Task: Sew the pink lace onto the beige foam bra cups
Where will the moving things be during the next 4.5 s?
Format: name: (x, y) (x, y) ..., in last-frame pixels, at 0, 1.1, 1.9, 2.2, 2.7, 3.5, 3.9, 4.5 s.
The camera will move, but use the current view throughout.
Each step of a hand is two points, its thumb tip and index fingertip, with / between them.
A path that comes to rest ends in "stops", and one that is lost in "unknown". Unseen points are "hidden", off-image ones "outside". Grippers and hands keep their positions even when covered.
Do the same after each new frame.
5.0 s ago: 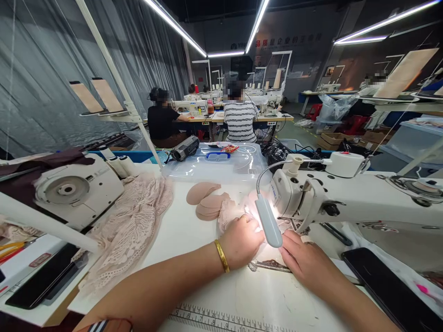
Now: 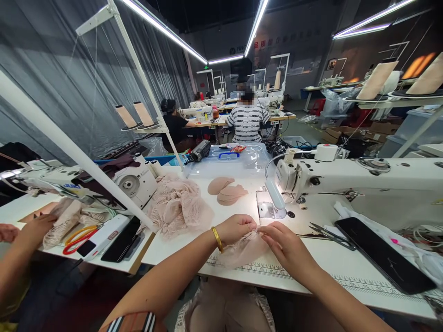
pink lace piece: (245, 250) (249, 252) (253, 237) (266, 251) (234, 194) (242, 209) (242, 208) (251, 196)
beige foam bra cup: (233, 192) (233, 192) (234, 193) (251, 240) (247, 210) (265, 214) (264, 211) (268, 210)
left hand: (257, 226)/(253, 233) (252, 225)/(245, 235) (238, 203)/(239, 206) (253, 231)/(254, 223) (239, 223)/(239, 221) (261, 221)/(260, 225) (270, 225)/(262, 225) (272, 216)/(269, 217)
right hand: (267, 237)/(256, 227) (263, 226)/(263, 240) (269, 215)/(264, 224) (263, 227)/(260, 230) (267, 222)/(257, 225) (283, 222)/(273, 222) (285, 221)/(276, 224) (288, 220)/(282, 223)

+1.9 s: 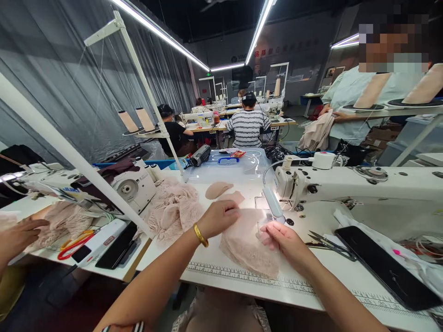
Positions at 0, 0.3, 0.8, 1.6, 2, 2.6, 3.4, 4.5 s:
pink lace piece: (251, 245) (264, 261) (232, 200) (240, 215) (240, 214) (250, 202) (242, 204) (245, 250)
beige foam bra cup: (232, 199) (249, 249) (245, 216) (264, 220) (262, 217) (267, 216) (261, 207) (254, 252)
left hand: (236, 210)/(238, 213) (251, 239)/(252, 230) (237, 230)/(237, 228) (259, 229)/(259, 232) (268, 232)/(261, 232) (271, 223)/(268, 224) (262, 214)/(265, 215) (248, 246)/(252, 235)
right hand: (267, 223)/(262, 232) (261, 235)/(258, 237) (265, 230)/(255, 232) (282, 230)/(272, 229) (284, 229)/(275, 232) (287, 227)/(281, 231) (283, 225)/(279, 229) (270, 258)/(270, 234)

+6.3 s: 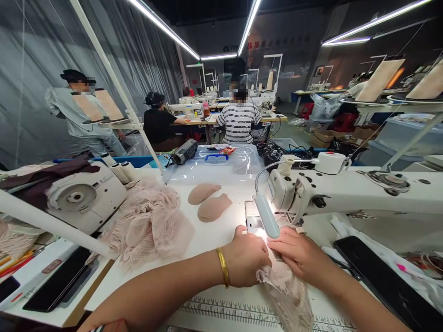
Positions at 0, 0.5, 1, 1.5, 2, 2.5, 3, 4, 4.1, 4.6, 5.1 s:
pink lace piece: (285, 288) (295, 279) (294, 277) (279, 265) (274, 265) (273, 255) (268, 245) (277, 250) (277, 250) (272, 246) (274, 245)
beige foam bra cup: (278, 267) (284, 257) (283, 257) (272, 246) (269, 244) (264, 233) (263, 233) (265, 246) (264, 247) (264, 240) (263, 237)
left hand: (260, 274)/(258, 274) (271, 275)/(269, 275) (265, 275)/(267, 274) (256, 247)/(252, 247) (251, 246)/(253, 248) (250, 239)/(252, 241) (253, 242)/(256, 236) (251, 245)/(259, 249) (250, 243)/(261, 248) (251, 236)/(250, 239) (249, 236)/(249, 239)
right hand: (283, 247)/(268, 250) (287, 241)/(275, 244) (289, 241)/(277, 246) (287, 241)/(273, 241) (286, 245)/(283, 256) (290, 236)/(281, 232) (283, 244)/(274, 233) (285, 238)/(276, 241) (281, 239)/(270, 236) (281, 237)/(271, 227) (286, 234)/(282, 233)

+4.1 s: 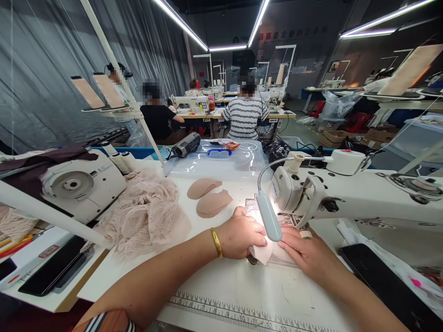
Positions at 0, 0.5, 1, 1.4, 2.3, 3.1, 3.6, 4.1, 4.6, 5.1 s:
pink lace piece: (277, 253) (271, 248) (273, 247) (274, 248) (253, 212) (243, 201) stops
beige foam bra cup: (263, 248) (263, 241) (262, 237) (262, 237) (261, 226) (255, 209) (253, 205) stops
pink lace piece: hidden hidden hidden hidden hidden hidden hidden (177, 254) (215, 285) (207, 310)
left hand: (248, 243)/(259, 248) (249, 236)/(248, 239) (248, 235)/(247, 239) (249, 238)/(250, 241) (254, 242)/(254, 242) (267, 248)/(257, 243) (259, 271)/(252, 254) (192, 302)/(193, 284) (200, 255)/(195, 245) (209, 270)/(193, 271)
right hand: (282, 241)/(270, 237) (281, 239)/(272, 227) (287, 237)/(283, 235) (287, 236)/(287, 237) (285, 241)/(280, 242) (278, 243)/(278, 251) (281, 246)/(274, 244) unknown

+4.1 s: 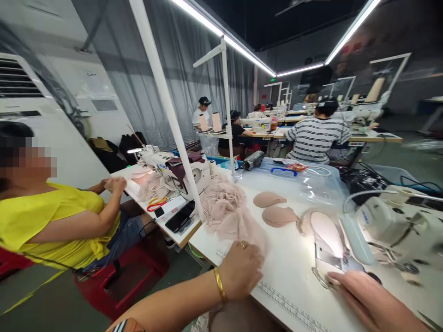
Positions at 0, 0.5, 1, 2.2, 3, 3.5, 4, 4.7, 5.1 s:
pink lace piece: (251, 236) (281, 274) (283, 279) (289, 268) (298, 302) (293, 223) (292, 229) (293, 228) (297, 222)
beige foam bra cup: (279, 215) (279, 215) (279, 215) (285, 225) (302, 275) (310, 260) (319, 263) (319, 253) (333, 267)
left hand: (262, 275)/(262, 264) (269, 244)/(264, 235) (288, 251)/(271, 249) (291, 218)/(288, 221) (312, 274)/(307, 259) (304, 261)/(304, 263) (318, 265)/(310, 262) (324, 267)/(323, 266) (333, 261)/(325, 259)

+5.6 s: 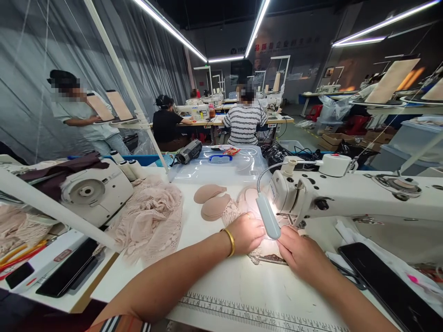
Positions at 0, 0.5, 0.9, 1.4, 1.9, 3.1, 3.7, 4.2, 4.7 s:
pink lace piece: (233, 213) (231, 213) (225, 253) (232, 295) (238, 294) (242, 279) (265, 300) (270, 292) (271, 289)
beige foam bra cup: (264, 243) (252, 225) (244, 254) (249, 307) (254, 309) (258, 290) (267, 258) (269, 253) (269, 250)
left hand: (263, 238)/(260, 238) (252, 233)/(258, 229) (207, 256)/(209, 237) (233, 291)/(235, 270) (235, 287)/(238, 264) (241, 272)/(244, 259) (254, 277)/(255, 277) (257, 268)/(255, 267) (256, 263)/(254, 264)
right hand: (283, 241)/(280, 249) (274, 242)/(269, 245) (250, 254)/(254, 229) outside/(264, 291) outside/(277, 289) (272, 314)/(279, 263) (282, 245)/(268, 249) (288, 242)/(274, 245) (289, 242)/(273, 242)

